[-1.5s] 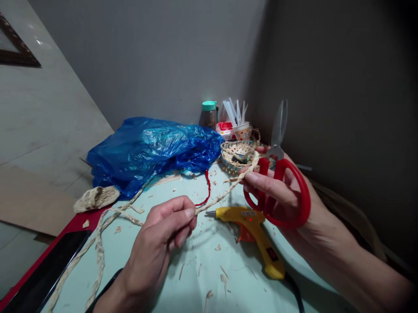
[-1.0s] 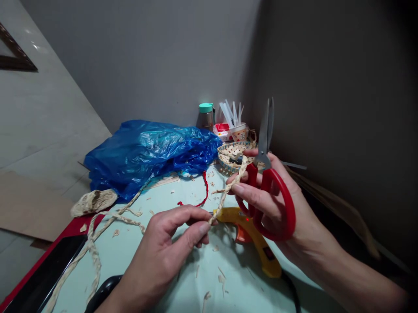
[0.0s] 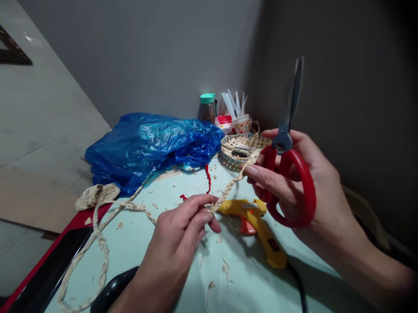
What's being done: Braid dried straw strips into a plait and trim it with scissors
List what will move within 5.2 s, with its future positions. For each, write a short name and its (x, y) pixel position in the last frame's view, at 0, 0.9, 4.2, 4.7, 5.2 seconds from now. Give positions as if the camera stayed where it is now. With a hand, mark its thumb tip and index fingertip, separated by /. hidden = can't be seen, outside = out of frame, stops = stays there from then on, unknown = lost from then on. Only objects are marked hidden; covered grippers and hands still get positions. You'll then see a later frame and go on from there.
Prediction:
red-handled scissors: (283, 155) (259, 168) (233, 200) (245, 178) (289, 149)
braided straw plait: (216, 206) (206, 207) (171, 187) (200, 194) (209, 198)
left hand: (211, 209)/(218, 203) (206, 208)/(204, 208) (174, 188)/(177, 190) (194, 200)/(198, 194) (202, 206)/(215, 203)
right hand: (246, 168)/(266, 137) (234, 174)/(247, 154) (243, 196)/(227, 197) (225, 180)/(230, 177) (252, 157)/(262, 138)

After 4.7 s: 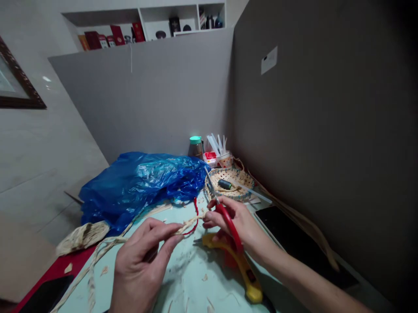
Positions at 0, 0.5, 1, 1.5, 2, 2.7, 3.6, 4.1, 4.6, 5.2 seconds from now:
red-handled scissors: (221, 211) (241, 191) (201, 179) (223, 198) (226, 200) (219, 211) (211, 224) (211, 226) (212, 227) (222, 208)
braided straw plait: (185, 227) (192, 230) (188, 237) (190, 231) (188, 257) (198, 247) (181, 228) (181, 229) (173, 224) (197, 237)
left hand: (181, 232)/(184, 227) (187, 237)/(198, 235) (192, 238)/(198, 248) (185, 228)/(198, 241) (183, 227)/(201, 237) (200, 246)/(207, 255) (184, 227)/(193, 237) (182, 229)/(191, 237) (178, 225)/(184, 230) (200, 240)/(200, 246)
right hand: (205, 214)/(211, 210) (219, 197)/(227, 182) (182, 189)/(196, 173) (207, 202)/(216, 196) (209, 205)/(216, 198) (203, 220)/(206, 206) (213, 230)/(204, 210) (215, 225)/(204, 211) (216, 224)/(209, 224) (206, 210)/(208, 211)

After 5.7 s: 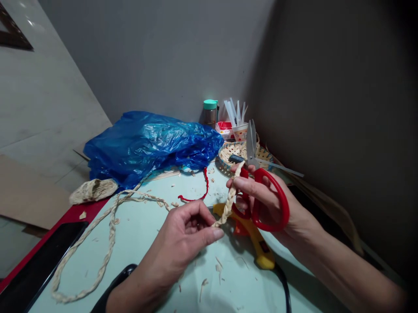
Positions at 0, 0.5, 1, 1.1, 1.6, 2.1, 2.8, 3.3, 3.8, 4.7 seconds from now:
red-handled scissors: (257, 178) (257, 176) (255, 179) (255, 179) (249, 182) (235, 199) (227, 202) (232, 196) (248, 180) (259, 179)
braided straw plait: (219, 223) (221, 220) (220, 217) (221, 217) (218, 219) (194, 198) (186, 207) (194, 202) (208, 203) (221, 216)
left hand: (227, 228)/(211, 229) (227, 225)/(217, 231) (222, 222)/(218, 237) (222, 221)/(218, 240) (219, 219)/(213, 236) (196, 196)/(203, 200) (193, 198)/(198, 206) (196, 196)/(205, 190) (207, 204)/(208, 206) (222, 222)/(221, 245)
right hand: (235, 179)/(235, 179) (235, 180)/(241, 182) (231, 186)/(238, 186) (230, 186)/(237, 185) (229, 184)/(235, 185) (229, 202)/(223, 186) (232, 206)/(218, 191) (229, 197)/(225, 199) (228, 177)/(229, 189) (233, 191)/(238, 175)

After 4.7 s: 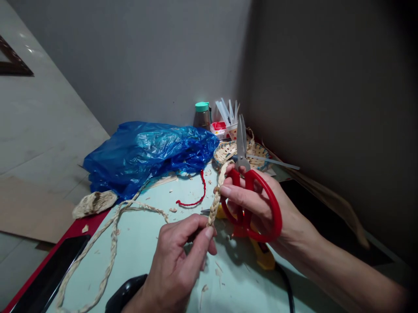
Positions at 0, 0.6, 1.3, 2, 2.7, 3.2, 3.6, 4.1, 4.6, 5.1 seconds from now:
red-handled scissors: (246, 178) (244, 180) (250, 175) (255, 170) (253, 169) (235, 186) (234, 185) (231, 184) (219, 203) (224, 204)
braided straw plait: (212, 219) (212, 226) (216, 227) (216, 224) (213, 221) (205, 223) (203, 228) (189, 205) (173, 200) (171, 208)
left hand: (215, 226)/(215, 249) (218, 228)/(222, 248) (225, 235)/(219, 239) (219, 223)/(221, 214) (218, 223)/(219, 218) (210, 217)/(211, 220) (206, 213)/(217, 227) (195, 209)/(190, 207) (178, 206)/(179, 195) (182, 204)/(183, 203)
right hand: (220, 193)/(226, 176) (224, 184)/(227, 176) (230, 177)/(235, 170) (237, 167)/(232, 173) (230, 177)/(242, 172) (209, 211)/(220, 184) (209, 212)/(216, 181) (212, 193)/(217, 186) (224, 211)/(208, 187) (232, 198)/(217, 199)

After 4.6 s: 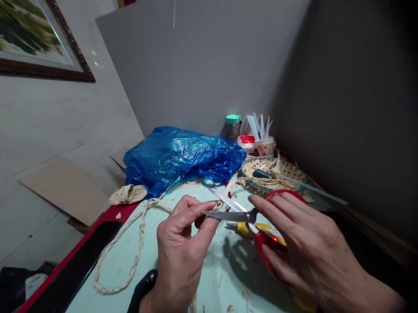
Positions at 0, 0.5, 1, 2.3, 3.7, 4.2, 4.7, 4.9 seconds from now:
red-handled scissors: (259, 220) (265, 223) (264, 224) (299, 196) (312, 186) (281, 203) (282, 200) (287, 197)
braided straw plait: (216, 208) (213, 215) (205, 216) (252, 234) (256, 239) (246, 235) (243, 229) (239, 233)
left hand: (219, 214)/(223, 204) (222, 213)/(226, 212) (220, 211)/(222, 217) (250, 235)/(254, 240) (256, 243)/(258, 242) (246, 233)/(249, 234) (247, 227)/(247, 230) (238, 222)/(245, 229)
right hand: (262, 229)/(248, 201) (274, 218)/(256, 215) (271, 222)/(254, 209) (272, 201)/(277, 192) (288, 187)/(294, 185) (256, 208)/(262, 190) (260, 206)/(261, 187) (268, 196)/(265, 184)

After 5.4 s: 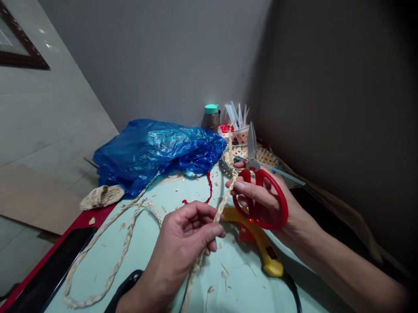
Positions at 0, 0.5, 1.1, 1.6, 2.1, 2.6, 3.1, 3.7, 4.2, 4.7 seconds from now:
red-handled scissors: (255, 178) (251, 181) (252, 181) (244, 187) (246, 186) (248, 186) (237, 196) (232, 204) (235, 198) (238, 199)
braided straw plait: (216, 218) (216, 225) (211, 227) (218, 223) (220, 220) (222, 219) (206, 210) (187, 222) (184, 219) (190, 209)
left hand: (225, 223)/(219, 219) (217, 216)/(218, 234) (208, 204)/(208, 205) (220, 217)/(221, 226) (223, 219)/(222, 223) (226, 221)/(224, 221) (213, 208)/(213, 203) (203, 201)/(207, 213) (196, 196)/(201, 190) (199, 201)/(200, 188)
right hand: (238, 180)/(237, 169) (231, 187)/(233, 169) (231, 190)/(232, 181) (225, 200)/(227, 177) (227, 196)/(229, 177) (227, 196)/(228, 175) (229, 204)/(223, 191) (235, 207)/(223, 193) (237, 200)/(228, 197) (234, 202)/(226, 187)

